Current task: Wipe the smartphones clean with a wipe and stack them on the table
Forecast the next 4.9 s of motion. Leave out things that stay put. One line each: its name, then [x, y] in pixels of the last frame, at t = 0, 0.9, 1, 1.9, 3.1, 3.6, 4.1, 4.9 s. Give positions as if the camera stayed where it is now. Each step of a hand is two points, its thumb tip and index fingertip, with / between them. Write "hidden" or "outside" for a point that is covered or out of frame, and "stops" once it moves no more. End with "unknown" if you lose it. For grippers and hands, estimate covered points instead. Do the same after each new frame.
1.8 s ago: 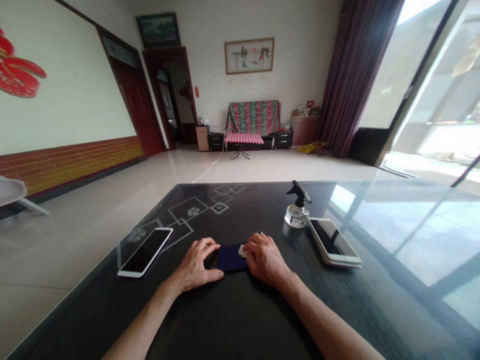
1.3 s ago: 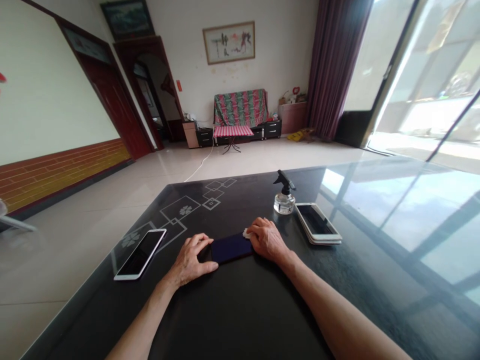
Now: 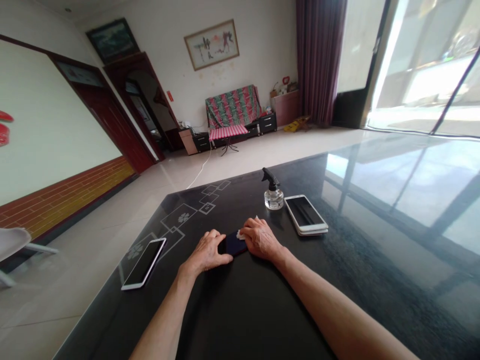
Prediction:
dark blue smartphone with red edges: [232, 245] [226, 246] [225, 245] [232, 249] [223, 237] stops
white wipe: [241, 235] [232, 247] [231, 248] [244, 228] [238, 224] [235, 220] [235, 220] [233, 225]
left hand: [230, 257]/[230, 240] [227, 260]/[229, 236] [227, 259]/[230, 236] [228, 263]/[230, 239] [222, 253]/[226, 230] [221, 254]/[227, 232] [224, 255]/[228, 234] [219, 254]/[223, 233]
right hand: [246, 235]/[241, 237] [236, 246]/[232, 248] [237, 246]/[233, 248] [249, 228]/[242, 229] [241, 225]/[235, 226] [241, 222]/[234, 223] [242, 223]/[234, 222] [239, 228]/[231, 228]

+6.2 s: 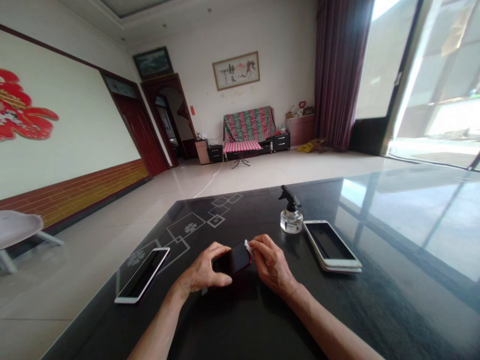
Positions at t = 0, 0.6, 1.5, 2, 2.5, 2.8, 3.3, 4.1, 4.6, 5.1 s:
dark blue smartphone with red edges: [233, 262] [233, 261] [233, 260] [223, 276] [242, 280] [244, 282] [239, 278] [228, 260] [222, 256] [225, 256]
white wipe: [247, 245] [251, 242] [249, 249] [248, 252] [250, 249] [251, 248] [252, 249] [245, 245] [238, 250] [239, 249]
left hand: [228, 281]/[235, 255] [227, 279]/[235, 255] [227, 278]/[231, 256] [231, 262]/[217, 254] [219, 288]/[240, 252] [227, 292]/[249, 265] [228, 295]/[246, 262] [221, 280]/[235, 248] [218, 275]/[229, 243] [219, 275]/[229, 242]
right hand: [254, 248]/[246, 247] [256, 242]/[250, 243] [255, 247]/[247, 250] [254, 250]/[247, 253] [256, 248]/[248, 249] [258, 247]/[250, 248] [257, 248]/[250, 249] [252, 245]/[245, 246] [244, 252]/[237, 254] [245, 251]/[238, 252]

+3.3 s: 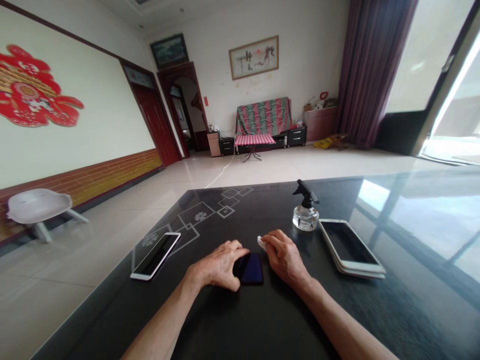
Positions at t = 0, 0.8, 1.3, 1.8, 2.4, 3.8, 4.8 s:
dark blue smartphone with red edges: [246, 269] [236, 250] [231, 246] [233, 246] [237, 248] [240, 250] [237, 265]
white wipe: [262, 242] [252, 238] [246, 242] [248, 240] [252, 239] [255, 242] [279, 247]
left hand: [235, 284]/[254, 254] [228, 269]/[244, 239] [225, 264]/[238, 234] [227, 264]/[238, 233] [230, 265]/[241, 233] [233, 267]/[243, 233] [228, 278]/[247, 249]
right hand: [267, 241]/[259, 242] [262, 238]/[255, 238] [253, 244]/[247, 245] [255, 243]/[248, 243] [257, 241]/[251, 242] [259, 244]/[253, 246] [251, 266]/[242, 249]

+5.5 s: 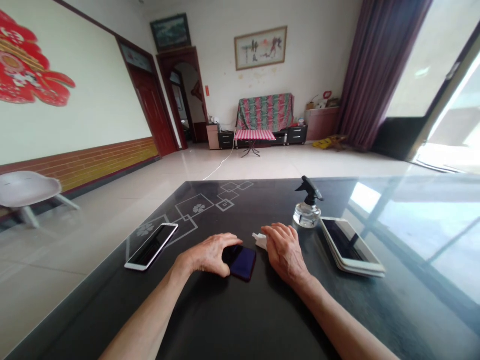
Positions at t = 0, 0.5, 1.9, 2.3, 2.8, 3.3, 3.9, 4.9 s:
dark blue smartphone with red edges: [238, 260] [237, 259] [233, 258] [232, 259] [231, 260] [232, 261] [232, 254] [345, 238]
left hand: [227, 273]/[246, 243] [227, 272]/[243, 242] [212, 250]/[217, 240] [211, 253]/[217, 245] [213, 254]/[220, 246] [214, 254]/[220, 250] [220, 246]/[220, 245] [335, 226]/[327, 226]
right hand: [269, 236]/[261, 230] [265, 244]/[253, 236] [245, 258]/[236, 250] [245, 255]/[237, 247] [236, 259]/[238, 245] [237, 268]/[235, 249] [243, 265]/[234, 243] [381, 245]/[364, 229]

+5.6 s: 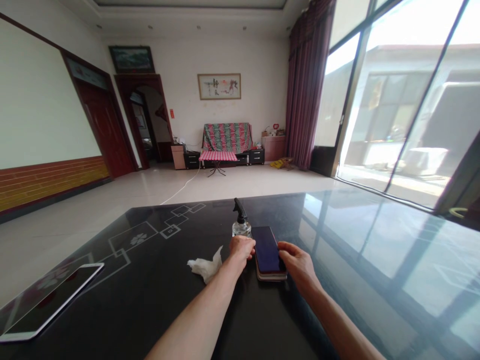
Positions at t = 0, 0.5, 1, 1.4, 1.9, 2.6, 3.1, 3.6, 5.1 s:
white wipe: [206, 266] [206, 266] [206, 266] [206, 266] [206, 266] [206, 266] [206, 266] [206, 266] [204, 252]
white smartphone with black screen: [53, 302] [53, 302] [53, 302] [53, 302] [60, 293] [106, 286] [107, 289] [114, 305] [183, 299]
left hand: [257, 239]/[253, 240] [252, 239]/[251, 241] [161, 256]/[163, 256] [95, 274]/[102, 265] [65, 304]/[57, 294] [104, 305]/[102, 275] [90, 332]/[102, 275] [86, 357]/[114, 285] [188, 339]/[184, 285]
right hand: [281, 253]/[274, 245] [283, 252]/[277, 246] [219, 264]/[212, 259] [204, 268]/[204, 263] [194, 266]/[197, 261] [158, 296]/[149, 287] [142, 259]/[140, 249] [151, 274]/[146, 267] [206, 252]/[208, 249]

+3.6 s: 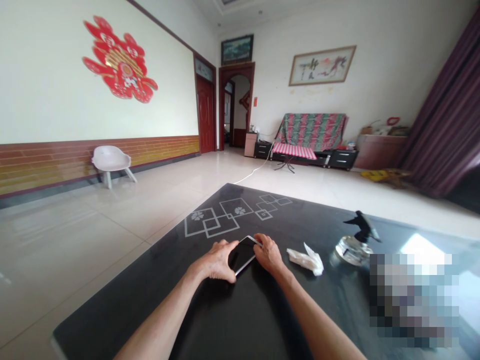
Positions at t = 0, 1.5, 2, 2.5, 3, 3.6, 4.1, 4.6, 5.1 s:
white wipe: [307, 260] [313, 253] [296, 258] [296, 268] [296, 253] [298, 257] [298, 278] [299, 265] [297, 262]
white smartphone with black screen: [241, 256] [295, 284] [298, 285] [298, 284] [299, 282] [299, 283] [299, 281] [299, 279] [299, 276]
left hand: [233, 281]/[239, 242] [304, 321]/[291, 271] [307, 316]/[293, 274] [304, 313]/[296, 290] [307, 316]/[295, 290] [307, 316]/[294, 293] [305, 314]/[295, 293] [293, 303]/[295, 265] [286, 287]/[292, 278]
right hand: [260, 246]/[254, 239] [324, 255]/[319, 252] [304, 263]/[298, 262] [305, 271]/[299, 274] [305, 259]/[296, 255] [307, 263]/[298, 261] [310, 282]/[303, 284] [312, 271]/[302, 268] [311, 267]/[301, 266]

